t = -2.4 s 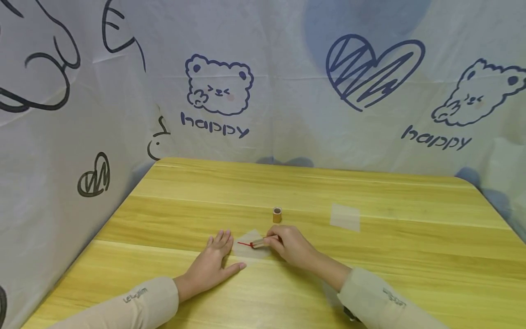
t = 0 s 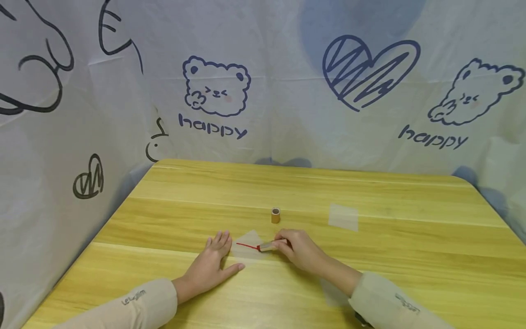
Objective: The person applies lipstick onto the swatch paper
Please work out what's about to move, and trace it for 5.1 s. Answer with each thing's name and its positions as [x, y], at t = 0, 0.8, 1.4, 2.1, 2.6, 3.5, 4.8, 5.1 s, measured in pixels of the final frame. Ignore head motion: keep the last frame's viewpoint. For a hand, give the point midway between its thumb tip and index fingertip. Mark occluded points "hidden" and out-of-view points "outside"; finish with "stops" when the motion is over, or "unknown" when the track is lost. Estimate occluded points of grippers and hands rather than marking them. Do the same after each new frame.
red lipstick in metallic tube: [271, 245] [274, 247] [276, 248] [283, 237] [300, 241] [329, 254] [344, 267] [345, 268]
right hand: [270, 242] [274, 243] [276, 243] [285, 232] [301, 234] [327, 245] [342, 256] [342, 256]

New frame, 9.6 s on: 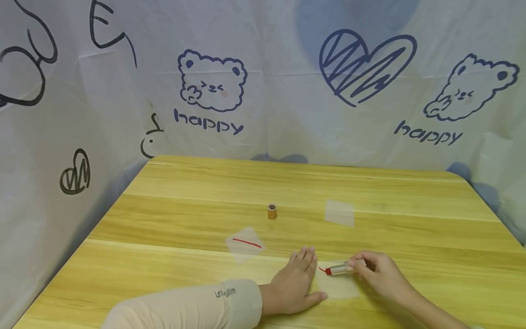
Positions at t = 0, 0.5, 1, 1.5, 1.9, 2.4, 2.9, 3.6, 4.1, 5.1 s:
red lipstick in metallic tube: [344, 268] [346, 268] [348, 269] [350, 271] [353, 272] [355, 273] [357, 275] [360, 276] [364, 277] [368, 278]
right hand: [341, 256] [344, 257] [345, 258] [346, 260] [349, 261] [351, 262] [353, 262] [357, 264] [359, 265] [364, 266]

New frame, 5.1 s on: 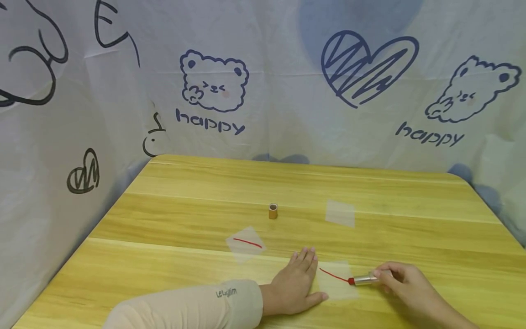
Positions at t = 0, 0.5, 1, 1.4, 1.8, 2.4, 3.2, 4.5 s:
red lipstick in metallic tube: [368, 279] [371, 281] [373, 282] [374, 278] [372, 273] [371, 259] [364, 222] [349, 207]
right hand: [364, 266] [367, 268] [369, 269] [372, 266] [372, 262] [370, 250] [362, 216] [346, 204]

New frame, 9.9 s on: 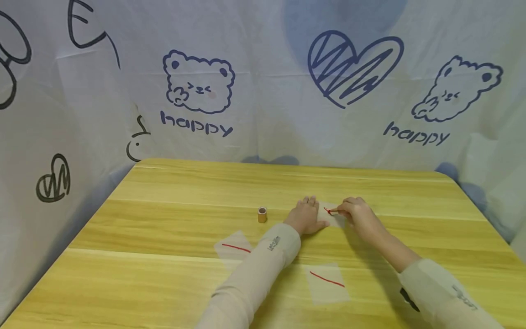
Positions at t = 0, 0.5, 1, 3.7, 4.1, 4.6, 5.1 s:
red lipstick in metallic tube: [338, 211] [339, 212] [340, 214] [345, 220] [346, 221] stops
right hand: [334, 210] [335, 211] [336, 212] [342, 221] [343, 222] stops

